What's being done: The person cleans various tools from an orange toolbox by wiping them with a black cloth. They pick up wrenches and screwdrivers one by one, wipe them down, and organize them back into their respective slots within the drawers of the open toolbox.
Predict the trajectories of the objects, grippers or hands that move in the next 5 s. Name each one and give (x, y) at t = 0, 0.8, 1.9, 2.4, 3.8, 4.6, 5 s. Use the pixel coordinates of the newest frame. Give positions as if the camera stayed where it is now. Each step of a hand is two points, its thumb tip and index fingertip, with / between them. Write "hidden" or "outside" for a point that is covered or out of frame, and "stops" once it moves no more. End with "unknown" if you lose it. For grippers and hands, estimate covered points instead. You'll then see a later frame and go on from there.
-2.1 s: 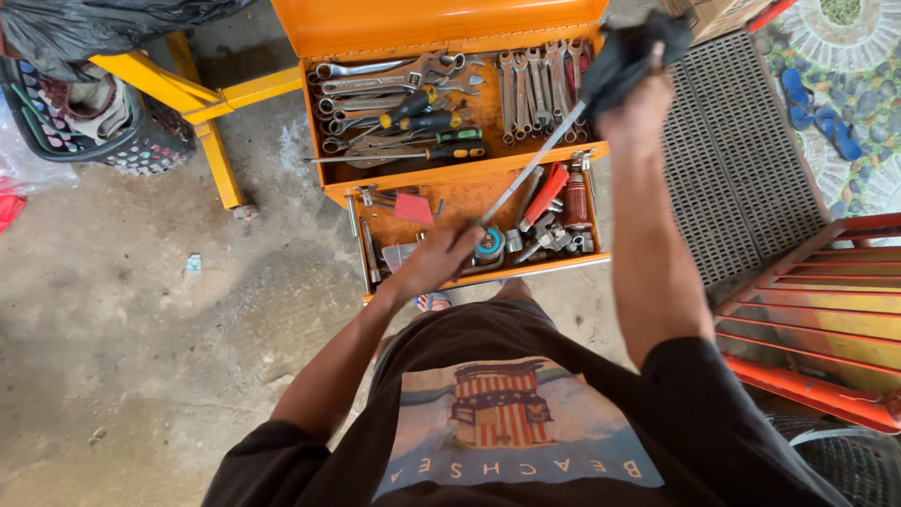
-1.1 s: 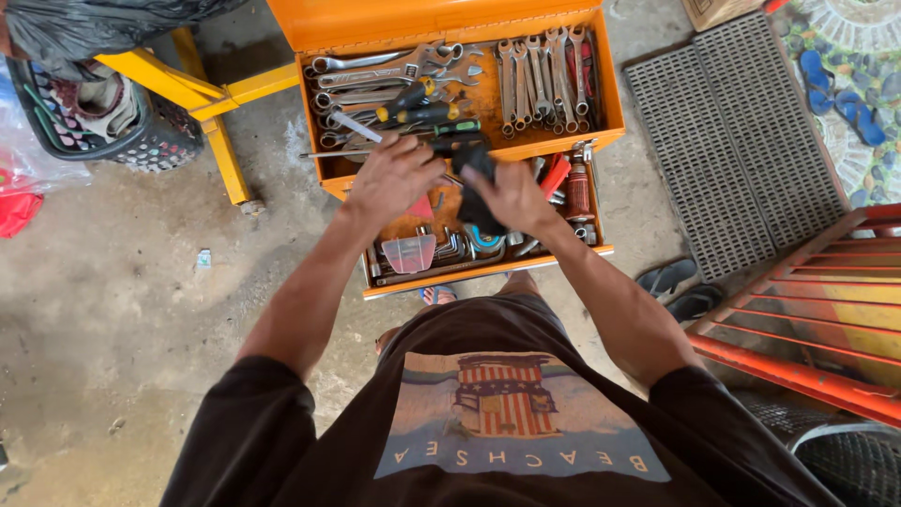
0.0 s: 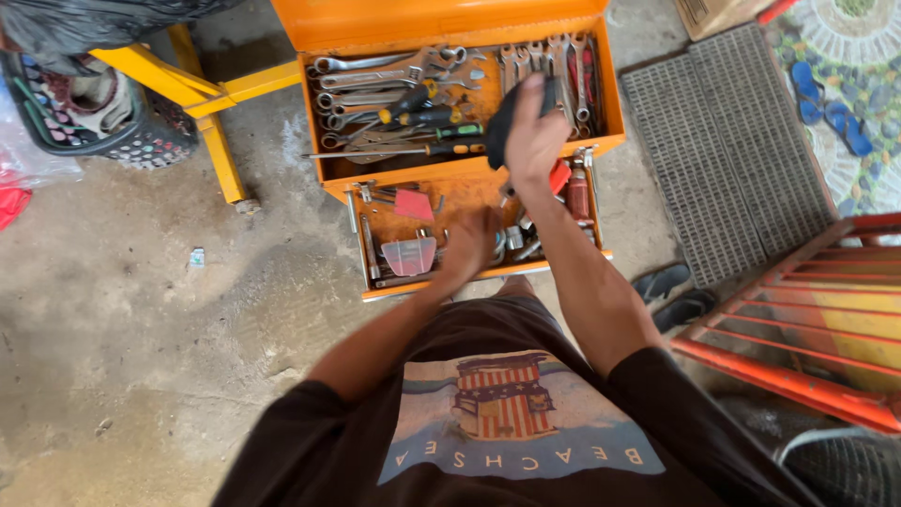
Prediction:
black cloth: (512, 120) (496, 156) (515, 156) (522, 124) (543, 117) (538, 125) (516, 130)
long screwdriver with dark translucent handle: (504, 197) (483, 194) (490, 199) (500, 186) (505, 178) (506, 178) (492, 177)
left hand: (492, 216)/(486, 218) (481, 200)/(472, 204) (489, 204)/(483, 207) (494, 192)/(493, 192) (501, 197)/(501, 184) (503, 195)/(501, 178) (493, 192)/(500, 182)
right hand: (518, 88)/(513, 116) (475, 153)/(501, 168) (498, 138)/(516, 160) (557, 109)/(547, 94) (553, 110)/(548, 94) (540, 120)/(546, 97) (526, 134)/(531, 109)

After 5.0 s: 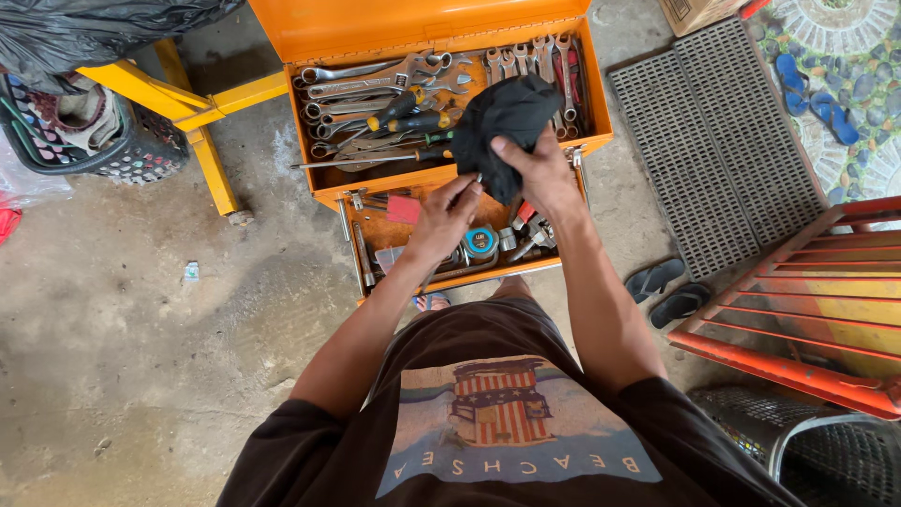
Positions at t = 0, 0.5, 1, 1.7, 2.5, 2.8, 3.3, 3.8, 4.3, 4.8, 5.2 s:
black cloth: (501, 127) (498, 124) (504, 132) (481, 140) (512, 176) (550, 90) (477, 227) (501, 210) (471, 191) (458, 192) (467, 205)
long screwdriver with dark translucent handle: (480, 175) (475, 170) (481, 177) (481, 143) (413, 160) (471, 165) (434, 172) (452, 203) (432, 189) (423, 190) (432, 193)
left hand: (482, 189)/(488, 179) (474, 189)/(478, 178) (482, 192)/(481, 184) (453, 175)/(449, 185) (308, 137)/(328, 146) (426, 220)/(432, 223) (469, 236)/(462, 223) (393, 225)/(395, 197) (407, 227)/(397, 196) (399, 220)/(402, 194) (410, 215)/(400, 195)
right hand: (510, 130)/(515, 105) (501, 124)/(512, 99) (518, 114)/(508, 114) (475, 137)/(470, 129) (506, 176)/(517, 175) (541, 81)/(529, 84) (468, 243)/(468, 227) (512, 221)/(501, 192) (488, 191)/(478, 175) (477, 194)/(457, 168) (487, 208)/(469, 192)

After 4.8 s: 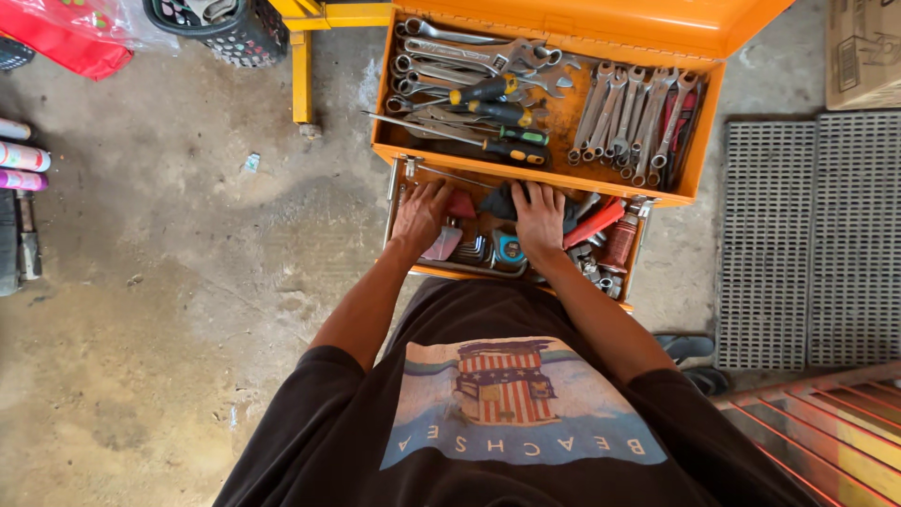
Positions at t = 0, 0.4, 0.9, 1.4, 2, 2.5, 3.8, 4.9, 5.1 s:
black cloth: (507, 203) (510, 219) (511, 216) (534, 222) (560, 234) (545, 233) (520, 221) (522, 114) (524, 97)
long screwdriver with black and orange handle: (473, 142) (473, 142) (473, 142) (470, 160) (481, 210) (483, 199) (475, 208) stops
black and yellow screwdriver: (483, 90) (483, 90) (483, 90) (483, 90) (483, 90) (483, 90) (472, 103) (501, 163) (503, 162)
hex key set in red holder: (459, 204) (464, 204) (466, 205) (429, 213) stops
left hand: (439, 208)/(452, 184) (452, 206)/(450, 183) (464, 192)/(464, 185) (454, 160)/(461, 149) (462, 218)/(473, 203) (468, 197)/(470, 192) (452, 133)/(450, 108) (500, 191)/(492, 174) (492, 190)/(490, 167)
right hand: (524, 212)/(515, 180) (528, 229)/(517, 206) (523, 232)/(517, 210) (534, 235)/(545, 210) (554, 219)/(557, 213) (544, 212)/(556, 209) (514, 228)/(526, 193) (505, 107)/(522, 126) (524, 82)/(563, 77)

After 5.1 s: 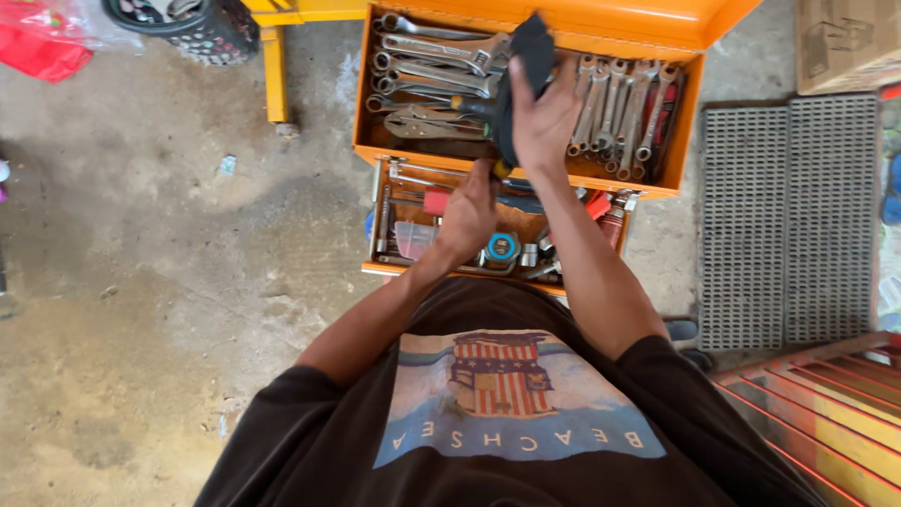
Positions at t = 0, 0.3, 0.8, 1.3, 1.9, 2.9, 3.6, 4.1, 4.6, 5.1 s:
black cloth: (522, 85) (515, 110) (581, 77) (534, 88) (496, 128) (517, 161) (556, 194) (560, 161) (488, 119) (550, 113)
black and yellow screwdriver: (504, 152) (492, 142) (514, 140) (519, 148) (505, 153) (494, 182) (452, 181) stops
black and yellow screwdriver: (474, 107) (474, 107) (474, 107) (474, 107) (474, 107) (474, 107) (474, 107) (474, 107) (462, 114) (455, 134)
left hand: (493, 182)/(491, 158) (480, 169)/(476, 143) (491, 178)/(495, 182) (510, 181)/(507, 179) (508, 180)/(502, 178) (457, 186)/(458, 186) (411, 185)/(421, 170) (408, 195)/(409, 186) (434, 172)/(428, 177) (462, 131)/(471, 132)
right hand: (522, 69)/(561, 63) (510, 105)/(520, 87) (579, 52)/(580, 45) (539, 49)/(546, 45) (513, 87)/(525, 88) (521, 125)/(536, 147) (590, 171)/(564, 169) (541, 148)/(549, 123) (489, 136)/(495, 107) (565, 80)/(557, 74)

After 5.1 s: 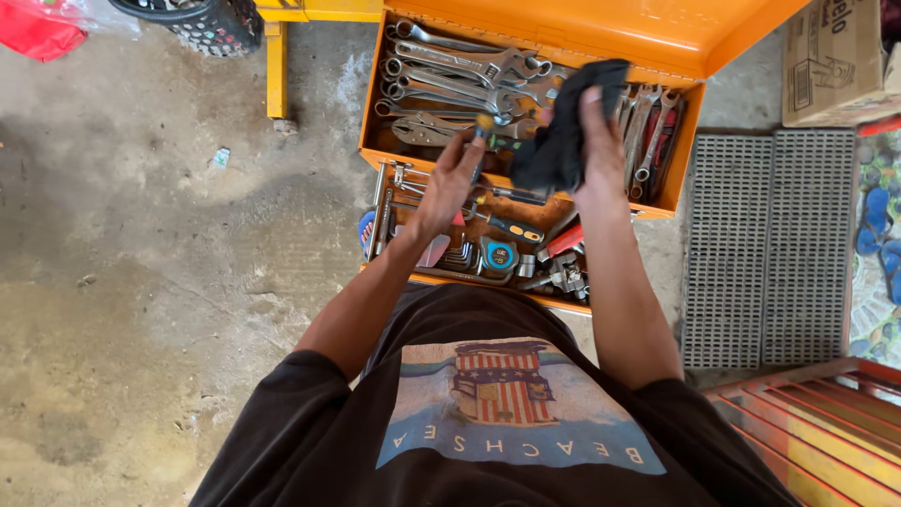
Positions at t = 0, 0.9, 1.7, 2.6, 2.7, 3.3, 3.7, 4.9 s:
black cloth: (566, 130) (537, 117) (512, 121) (496, 148) (496, 148) (549, 160) (526, 207) (472, 214)
black and yellow screwdriver: (477, 145) (510, 150) (511, 125) (482, 151) (482, 151) (494, 206) (488, 209) (453, 197)
left hand: (478, 141)/(484, 142) (502, 159)/(505, 147) (497, 148)/(498, 137) (464, 161)/(457, 170) (461, 161)/(455, 171) (454, 208)/(447, 204) (454, 209)/(460, 202) (424, 193)/(435, 182)
right hand: (584, 99)/(573, 92) (570, 89)/(543, 82) (535, 109)/(506, 113) (514, 139)/(507, 127) (510, 142)/(503, 125) (536, 145)/(543, 157) (521, 230)/(529, 203) (477, 232)/(482, 205)

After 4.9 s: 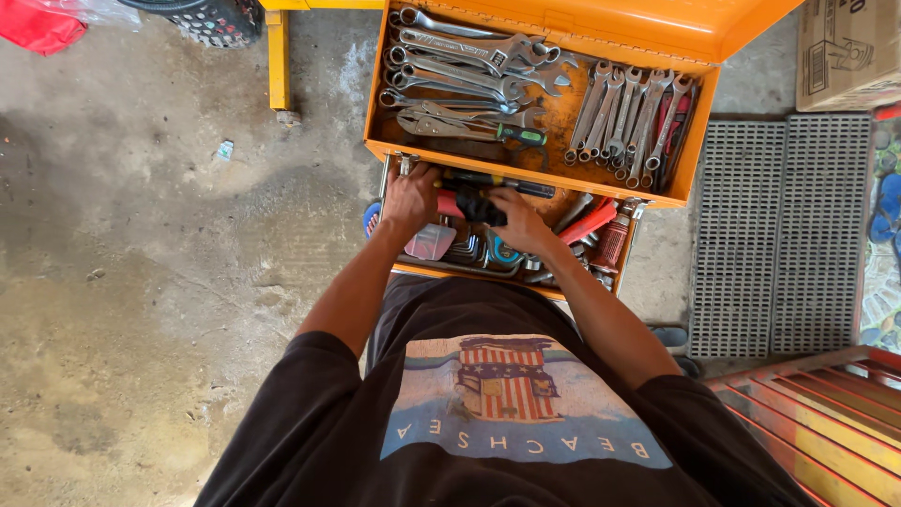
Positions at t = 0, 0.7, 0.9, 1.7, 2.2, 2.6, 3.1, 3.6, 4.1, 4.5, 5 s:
black cloth: (479, 207) (493, 206) (490, 211) (497, 213) (482, 216) (479, 204) (482, 204) (478, 202) (509, 192) (573, 114) (567, 168)
green and black screwdriver: (520, 134) (520, 134) (520, 134) (520, 134) (520, 134) (520, 134) (520, 134) (520, 134) (520, 134) (521, 129) (508, 181)
left hand: (430, 187)/(440, 175) (435, 214)/(444, 193) (440, 212)/(447, 199) (443, 224)/(439, 195) (443, 200)/(448, 165) (442, 196)/(447, 169) (444, 202)/(442, 170) (447, 202)/(442, 166) (461, 183)/(458, 178) (491, 131)/(497, 118) (456, 190)/(483, 175)
right hand: (484, 225)/(488, 197) (510, 222)/(499, 187) (509, 223)/(502, 190) (520, 223)/(505, 196) (508, 220)/(494, 203) (507, 225)/(488, 179) (509, 225)/(485, 176) (502, 220)/(483, 181) (522, 196)/(506, 160) (581, 124)/(597, 87) (580, 176)/(583, 140)

